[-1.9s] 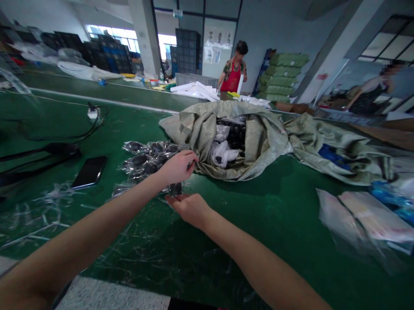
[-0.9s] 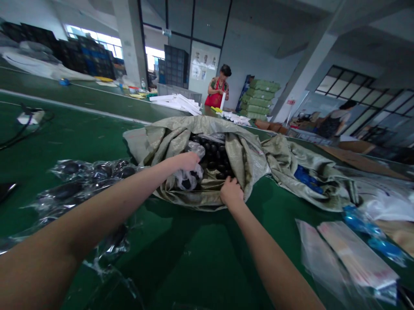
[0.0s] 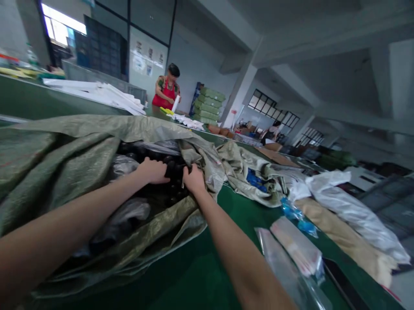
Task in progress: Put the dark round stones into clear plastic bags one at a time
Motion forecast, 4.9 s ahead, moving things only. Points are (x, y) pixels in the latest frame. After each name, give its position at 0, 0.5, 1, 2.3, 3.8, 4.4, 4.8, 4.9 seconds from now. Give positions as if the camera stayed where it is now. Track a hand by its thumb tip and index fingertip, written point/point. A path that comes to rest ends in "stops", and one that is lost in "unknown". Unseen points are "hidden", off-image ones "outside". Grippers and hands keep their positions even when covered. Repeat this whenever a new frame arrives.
dark round stone: hidden hidden (167, 185) (223, 293) (222, 279) (226, 285) hidden hidden
small clear plastic bag: hidden hidden hidden hidden (258, 298) (255, 290) (246, 288) (247, 292)
left hand: (172, 180)/(164, 171) (170, 173)/(167, 165) (169, 193)/(171, 184) (236, 304)/(228, 301) (227, 290)/(227, 277) (233, 295)/(231, 280) unknown
right hand: (186, 167)/(190, 166) (184, 176)/(186, 177) (174, 191)/(176, 190) (245, 273)/(234, 270) (271, 238)/(278, 234) outside/(238, 283) (241, 306)/(230, 277) (248, 305)/(238, 279)

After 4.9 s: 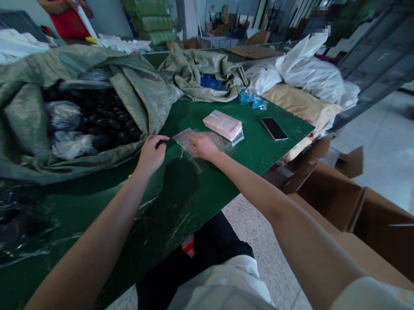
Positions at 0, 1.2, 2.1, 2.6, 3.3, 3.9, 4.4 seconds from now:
dark round stone: hidden (129, 169) (146, 164) (121, 154) (118, 153) (125, 151) (143, 153)
small clear plastic bag: (189, 142) (151, 155) (158, 156) (137, 153) (114, 138) (112, 139) (133, 148)
right hand: (189, 146)/(183, 139) (168, 158)/(165, 153) (209, 121)/(220, 119) (127, 143)/(131, 145) (122, 162)/(118, 155) (129, 159)/(128, 147) (127, 145)/(137, 148)

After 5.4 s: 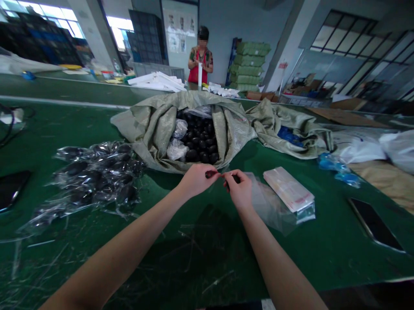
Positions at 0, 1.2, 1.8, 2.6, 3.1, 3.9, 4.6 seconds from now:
dark round stone: (234, 180) (235, 182) (236, 182) (238, 183) (245, 185) (242, 187) (242, 183)
small clear plastic bag: (220, 178) (224, 181) (222, 185) (225, 173) (231, 171) (227, 169) (224, 178)
left hand: (220, 176)/(220, 176) (225, 184)/(226, 180) (222, 181)/(223, 181) (219, 172)/(220, 173) (221, 175)/(223, 177) (215, 173)/(219, 176) (210, 173)/(213, 175)
right hand: (226, 174)/(225, 177) (224, 179)/(227, 183) (225, 178)/(228, 183) (231, 176)/(231, 183) (236, 177)/(238, 185) (232, 180)/(235, 185) (236, 179)/(237, 181)

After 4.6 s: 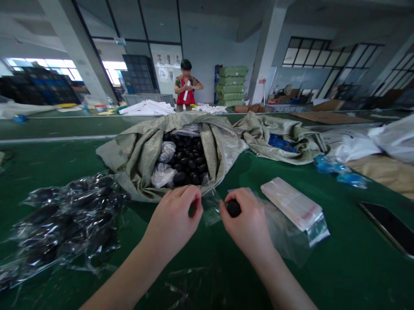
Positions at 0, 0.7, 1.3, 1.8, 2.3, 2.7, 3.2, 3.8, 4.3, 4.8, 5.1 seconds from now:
dark round stone: (233, 208) (228, 203) (230, 196) (220, 203) (218, 207) (216, 207) (213, 207) (210, 208) (209, 207) (210, 198) (212, 198)
small clear plastic bag: (211, 205) (213, 208) (217, 201) (213, 206) (212, 206) (212, 204) (209, 208) (207, 211) (205, 215) (207, 207) (211, 207)
left hand: (195, 201)/(198, 204) (206, 202)/(213, 200) (219, 208)/(216, 198) (213, 209)/(211, 199) (213, 210)/(213, 196) (209, 198)/(212, 196) (207, 191)/(203, 197) (207, 191)/(209, 191) (211, 192)/(211, 186) (205, 185)/(202, 183) (206, 184)/(201, 182)
right hand: (226, 204)/(227, 207) (217, 207)/(218, 208) (230, 201)/(230, 182) (225, 210)/(223, 198) (225, 214)/(216, 204) (224, 214)/(214, 206) (220, 215)/(213, 204) (214, 216)/(211, 202) (213, 216)/(208, 202) (218, 198)/(223, 190) (223, 193)/(228, 187)

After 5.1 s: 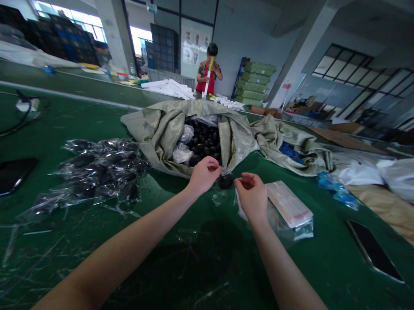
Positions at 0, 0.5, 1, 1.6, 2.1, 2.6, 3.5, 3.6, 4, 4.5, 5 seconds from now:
dark round stone: (226, 181) (231, 179) (223, 185) (217, 198) (214, 198) (214, 191) (217, 196) (217, 196) (218, 192) (217, 185) (216, 186)
small clear plastic bag: (224, 188) (230, 182) (227, 188) (220, 193) (216, 190) (217, 186) (219, 192) (220, 191) (222, 188) (224, 182) (223, 186)
left hand: (223, 169)/(219, 166) (226, 168)/(222, 164) (223, 177)/(226, 175) (220, 180)/(221, 177) (220, 177)/(221, 175) (217, 173)/(219, 169) (220, 184)/(221, 185) (220, 183)/(220, 184) (218, 176)/(217, 178) (217, 173)/(217, 175) (215, 172)/(216, 173)
right hand: (236, 179)/(241, 175) (245, 175)/(250, 169) (239, 180)/(237, 173) (236, 183)/(232, 179) (228, 190)/(222, 183) (228, 187)/(227, 188) (230, 188)/(229, 188) (231, 188)/(229, 187) (234, 185)/(233, 186) (232, 177)/(234, 181) (238, 175)/(238, 176)

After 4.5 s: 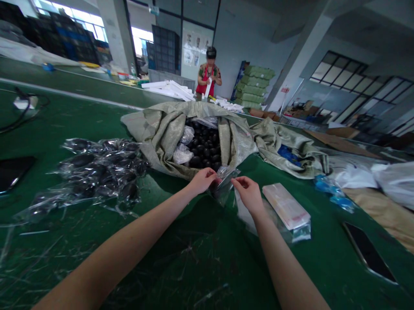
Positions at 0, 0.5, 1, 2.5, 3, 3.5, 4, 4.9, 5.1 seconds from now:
dark round stone: (217, 187) (215, 188) (210, 189) (220, 198) stops
small clear plastic bag: (224, 183) (223, 188) (218, 188) (224, 195) stops
left hand: (217, 175)/(217, 176) (215, 174)/(216, 175) (210, 178)/(210, 178) (230, 181)/(231, 183) (231, 180)/(234, 181) (233, 182)/(233, 182) (227, 178)/(228, 178) (218, 189)/(218, 185) (217, 190)/(216, 192)

